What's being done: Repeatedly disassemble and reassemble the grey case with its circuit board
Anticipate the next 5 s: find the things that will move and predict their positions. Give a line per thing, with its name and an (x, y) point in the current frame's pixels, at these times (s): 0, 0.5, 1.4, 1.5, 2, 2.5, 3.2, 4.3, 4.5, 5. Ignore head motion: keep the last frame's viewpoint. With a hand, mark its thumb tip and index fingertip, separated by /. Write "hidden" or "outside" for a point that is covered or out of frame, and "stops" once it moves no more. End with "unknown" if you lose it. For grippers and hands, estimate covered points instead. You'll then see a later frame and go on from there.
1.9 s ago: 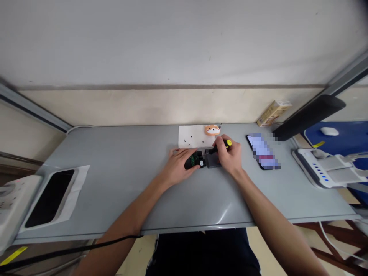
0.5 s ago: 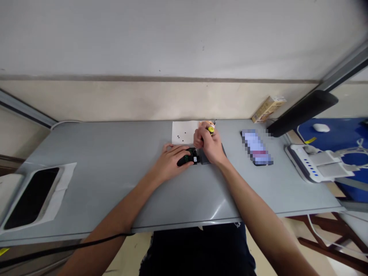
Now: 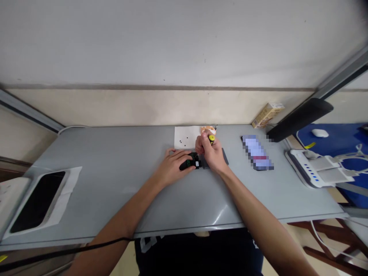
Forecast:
right hand: (203, 134)/(204, 144) (201, 137)/(206, 139) (214, 130)/(207, 135) (210, 133)/(211, 138) (210, 134)/(210, 140) (211, 132)/(214, 138) (216, 129)/(207, 133) (209, 134)/(211, 139) (218, 128)/(206, 133) (215, 130)/(202, 134)

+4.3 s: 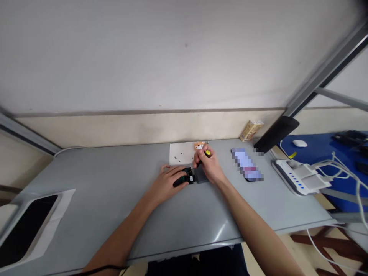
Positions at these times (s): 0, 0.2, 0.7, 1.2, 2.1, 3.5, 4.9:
black and yellow screwdriver: (201, 161) (198, 160) (196, 161) (198, 160) (200, 162) (198, 160) (192, 165)
left hand: (186, 182)/(188, 176) (187, 182)/(188, 177) (187, 182)/(188, 177) (187, 182)/(190, 177) (187, 182)/(189, 177) (178, 170)/(179, 170) (173, 171)/(176, 173)
right hand: (200, 150)/(203, 154) (208, 145)/(197, 149) (205, 147)/(194, 150) (209, 145)/(198, 145) (201, 150)/(197, 154) (205, 146)/(201, 156) (193, 154)/(193, 163)

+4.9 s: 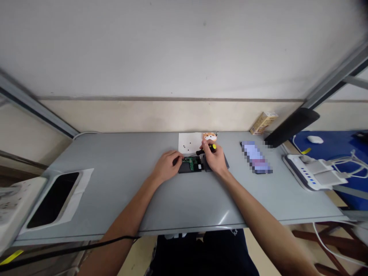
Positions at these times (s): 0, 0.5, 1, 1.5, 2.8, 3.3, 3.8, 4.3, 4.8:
black and yellow screwdriver: (201, 152) (190, 149) (189, 147) (193, 146) (191, 145) (192, 145) (191, 145) (190, 144) (193, 146)
right hand: (203, 141)/(202, 151) (187, 137)/(191, 148) (184, 133)/(189, 143) (194, 131)/(190, 137) (193, 133)/(194, 137) (195, 132)/(195, 136) (194, 133)/(195, 137) (195, 132)/(194, 136) (195, 131)/(196, 139)

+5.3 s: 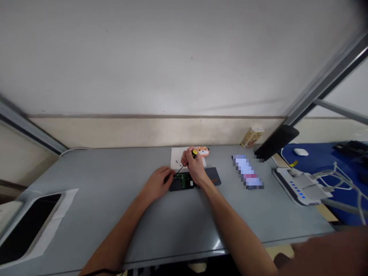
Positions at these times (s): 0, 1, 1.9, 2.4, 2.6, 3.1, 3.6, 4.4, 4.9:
right hand: (190, 149)/(190, 157) (193, 148)/(186, 148) (191, 150)/(185, 153) (192, 150)/(186, 154) (190, 152)/(186, 155) (189, 152)/(187, 155) (189, 150)/(187, 155) (186, 152)/(181, 154) (189, 150)/(183, 154)

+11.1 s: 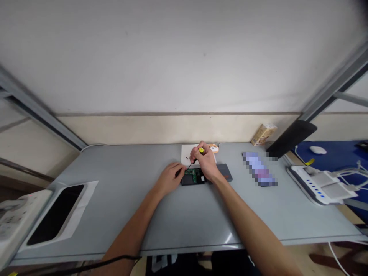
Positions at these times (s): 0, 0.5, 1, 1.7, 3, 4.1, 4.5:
left hand: (185, 170)/(187, 172) (186, 170)/(187, 174) (185, 170)/(188, 173) (185, 170)/(187, 173) (186, 168)/(188, 168) (205, 215)/(217, 222) (197, 186)/(200, 192)
right hand: (194, 149)/(198, 153) (199, 146)/(199, 150) (205, 141)/(195, 146) (205, 142)/(194, 145) (197, 146)/(194, 148) (199, 145)/(188, 148) (193, 152)/(197, 153)

